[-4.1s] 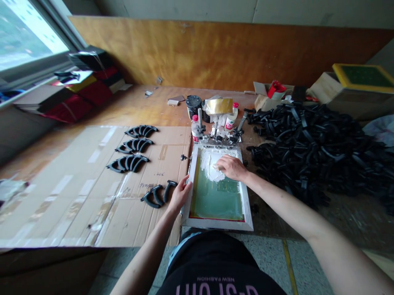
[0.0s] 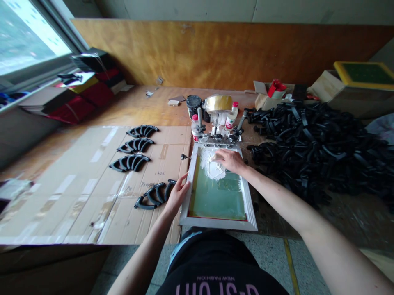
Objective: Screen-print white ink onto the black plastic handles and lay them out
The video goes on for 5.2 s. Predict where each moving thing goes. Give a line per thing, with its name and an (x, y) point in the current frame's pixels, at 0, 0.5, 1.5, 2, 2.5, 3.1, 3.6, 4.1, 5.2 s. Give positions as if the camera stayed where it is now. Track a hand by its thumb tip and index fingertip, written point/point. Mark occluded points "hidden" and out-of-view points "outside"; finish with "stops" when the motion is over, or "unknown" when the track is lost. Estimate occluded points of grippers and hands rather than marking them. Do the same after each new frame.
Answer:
screen printing frame with green mesh: (218, 187) (236, 141) (232, 145) (232, 145) (221, 184) (217, 187) (217, 187) (234, 152) (204, 135)
small ink-covered squeegee: (216, 157) (221, 129) (221, 129) (221, 129) (221, 129) (217, 173) (213, 157) (222, 135) (222, 135)
curved black plastic handle: hidden (221, 170) (175, 191) (134, 210) (134, 210) (134, 210) (134, 210) hidden (119, 223)
curved black plastic handle: hidden hidden (260, 161) (220, 171) hidden hidden hidden (221, 170) (126, 227)
curved black plastic handle: (159, 192) (159, 192) (159, 192) (159, 192) (159, 192) (159, 192) (159, 192) (159, 192) (151, 195)
left hand: (191, 182)/(188, 175) (177, 142)/(186, 142) unknown
right hand: (216, 162)/(213, 157) (232, 164)/(232, 158) (257, 165)/(256, 160) (221, 171)/(228, 164) (248, 152)/(247, 147) (222, 175)/(221, 177) (216, 163)/(214, 157) (236, 159)/(236, 157) (154, 205)/(158, 198)

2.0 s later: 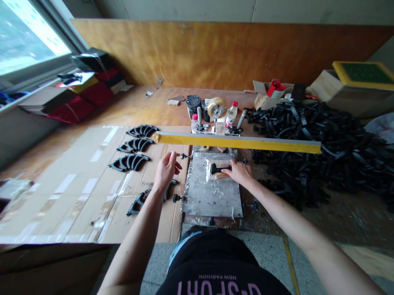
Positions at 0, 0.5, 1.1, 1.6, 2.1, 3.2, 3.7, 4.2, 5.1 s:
screen printing frame with green mesh: (233, 143) (221, 183) (216, 185) (217, 186) (233, 150) (203, 133) stops
small ink-covered squeegee: (220, 129) (220, 129) (217, 171) (213, 156) (221, 133) stops
curved black plastic handle: (142, 201) (142, 201) (142, 201) (142, 201) (142, 201) (142, 201) (131, 203) (131, 197) (123, 184)
curved black plastic handle: (134, 208) (134, 208) (134, 208) (134, 208) hidden (119, 222) (114, 209) (115, 203) (115, 187)
curved black plastic handle: (220, 170) hidden hidden hidden (220, 169) (127, 226) (117, 213) (113, 207) (107, 191)
curved black plastic handle: (151, 196) (151, 196) (151, 196) (151, 196) (151, 196) (151, 196) (132, 199) (136, 193) (131, 183)
curved black plastic handle: (159, 191) (159, 191) (159, 191) (159, 191) (159, 191) (151, 194) (147, 193) (151, 190) (138, 181)
left hand: (175, 152)/(180, 157) (182, 168)/(189, 169) (192, 182)/(191, 177) (190, 181)/(189, 176) (176, 140)/(186, 142) (132, 220)/(142, 225) (129, 210)/(135, 213) (156, 198)/(146, 196) (165, 188)/(158, 183)
right hand: (221, 170)/(227, 163) (248, 151)/(246, 146) (222, 174)/(221, 176) (216, 162)/(213, 156) (236, 158)/(235, 156) (154, 204)/(158, 197) (151, 204)/(153, 198) (166, 191)/(162, 190) (264, 187)/(260, 181)

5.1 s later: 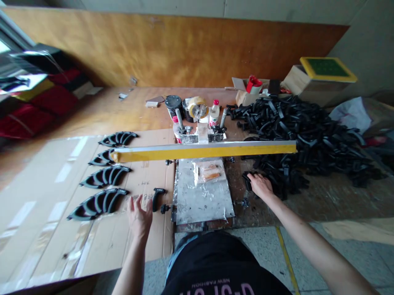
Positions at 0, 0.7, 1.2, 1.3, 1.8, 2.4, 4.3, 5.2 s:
screen printing frame with green mesh: (203, 151) (203, 151) (209, 183) (206, 190) (204, 188) (207, 190) (209, 186) (205, 188)
small ink-covered squeegee: (203, 132) (203, 132) (203, 132) (203, 132) (202, 176) (202, 142) (203, 139) (205, 175)
curved black plastic handle: (248, 180) (207, 170) hidden hidden hidden hidden hidden (143, 203)
left hand: (150, 200)/(142, 196) (152, 169)/(150, 163) (161, 176)/(170, 175) (171, 187)/(174, 183) (178, 192)/(176, 184) (167, 184)/(172, 179) (162, 176)/(173, 175) (178, 191)/(175, 183)
right hand: (252, 182)/(247, 177) (215, 173)/(209, 170) (229, 151)/(227, 147) (224, 148)/(223, 140) (210, 172)/(207, 175) (211, 144)/(207, 132) (230, 155)/(226, 156) (206, 175)/(202, 176)

